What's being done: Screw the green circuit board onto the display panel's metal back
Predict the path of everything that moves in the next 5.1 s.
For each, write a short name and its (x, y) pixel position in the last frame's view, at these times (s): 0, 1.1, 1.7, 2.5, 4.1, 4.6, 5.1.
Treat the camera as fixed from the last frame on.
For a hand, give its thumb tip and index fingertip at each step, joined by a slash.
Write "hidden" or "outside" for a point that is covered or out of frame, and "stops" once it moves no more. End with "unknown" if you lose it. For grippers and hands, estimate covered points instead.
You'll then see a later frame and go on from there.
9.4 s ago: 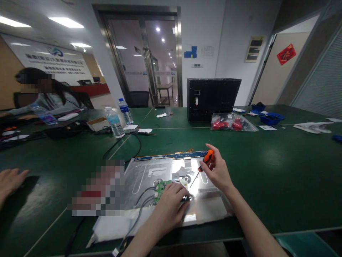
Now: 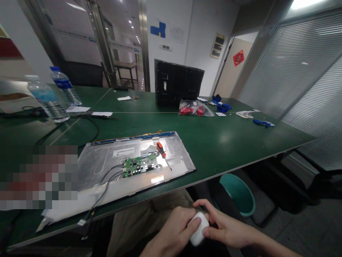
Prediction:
white earbud case: (198, 228) (200, 230) (201, 233) (201, 235) hidden hidden hidden
left hand: (203, 219)/(200, 234) (201, 218)/(203, 216) (201, 222)/(218, 226) (209, 228)/(221, 235) (194, 229)/(197, 226) unknown
right hand: (203, 237)/(193, 210) (204, 235)/(193, 208) (204, 234)/(193, 209) (203, 238)/(193, 203) (193, 224)/(191, 217) (187, 185)/(183, 187) (157, 152)/(157, 148)

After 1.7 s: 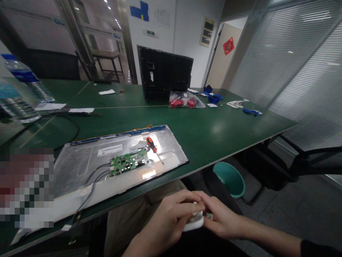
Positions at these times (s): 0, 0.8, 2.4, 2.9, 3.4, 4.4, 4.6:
orange-handled screwdriver: (153, 148) (153, 148) (153, 148) (153, 148) (151, 149) (155, 139) (155, 139)
left hand: (194, 212)/(209, 212) (201, 216)/(213, 221) (189, 217)/(192, 214) unknown
right hand: (197, 221)/(186, 200) (196, 225)/(186, 194) (188, 213)/(186, 206) (179, 178)/(176, 180) (147, 147)/(147, 143) (150, 130)/(147, 129) (149, 130)/(147, 129)

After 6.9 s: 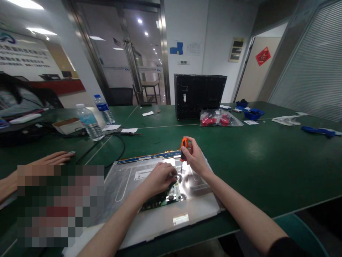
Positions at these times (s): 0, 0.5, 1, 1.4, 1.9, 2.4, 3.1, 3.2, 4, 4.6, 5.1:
orange-handled screwdriver: (183, 156) (185, 157) (188, 159) (184, 161) (182, 164) (183, 164) (180, 172) (180, 173) (180, 175) stops
left hand: (174, 179)/(175, 179) (171, 194)/(173, 191) (177, 199)/(179, 199) (176, 197)/(180, 200) (175, 198)/(180, 201) stops
right hand: (182, 147)/(183, 140) (183, 148)/(185, 141) (186, 148)/(188, 142) (183, 152)/(185, 145) (181, 158)/(182, 147) (182, 162)/(184, 148) (180, 174)/(180, 159) (179, 175)/(179, 160) (179, 176)/(178, 162) (177, 177)/(177, 163) (173, 178)/(177, 163)

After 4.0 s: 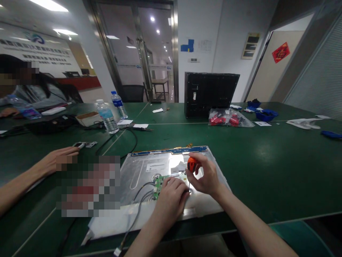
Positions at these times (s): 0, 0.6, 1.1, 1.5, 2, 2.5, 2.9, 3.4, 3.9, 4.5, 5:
right hand: (189, 170)/(189, 157) (187, 171)/(188, 158) (184, 171)/(188, 158) (189, 174)/(186, 157) (187, 175)/(186, 157) (186, 173)/(186, 158) (188, 173)/(187, 157) (184, 174)/(187, 159) (186, 173)/(187, 158) (189, 172)/(184, 162) (186, 173)/(186, 169)

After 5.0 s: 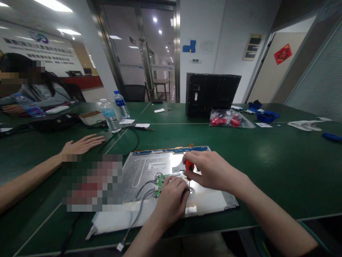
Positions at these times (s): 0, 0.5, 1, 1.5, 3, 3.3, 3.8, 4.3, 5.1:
orange-handled screwdriver: (189, 169) (191, 170) (190, 170) (192, 169) (219, 196) (220, 196) (235, 193) (207, 176) (233, 173)
metal-backed display panel with green circuit board: (169, 183) (169, 183) (169, 183) (169, 183) (170, 185) (169, 185) (183, 189) (188, 187) (217, 180)
left hand: (186, 191)/(189, 194) (185, 191)/(188, 194) (185, 191)/(189, 194) (185, 191)/(188, 194) (96, 247)/(95, 226) (105, 244)/(103, 221) (114, 238)/(117, 221) (132, 201)/(130, 202) (173, 191)/(169, 188)
right hand: (187, 172)/(187, 168) (188, 171)/(188, 168) (187, 173)/(187, 168) (192, 171)/(187, 166) (212, 191)/(210, 184) (213, 191)/(211, 184) (228, 189)/(230, 191) (200, 173)/(204, 175) (232, 171)/(228, 172)

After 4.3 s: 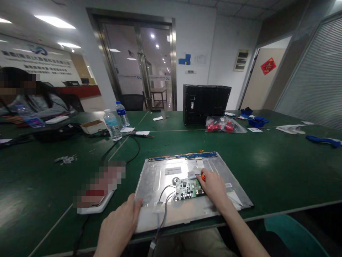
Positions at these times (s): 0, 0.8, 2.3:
orange-handled screwdriver: (205, 178) (228, 173) (255, 160)
metal-backed display panel with green circuit board: (188, 187) (214, 179) (238, 170)
left hand: (137, 203)/(135, 205) (174, 192)/(170, 191) (211, 185)/(200, 176)
right hand: (199, 174)/(202, 176) (227, 172)/(223, 173) (249, 158)/(250, 162)

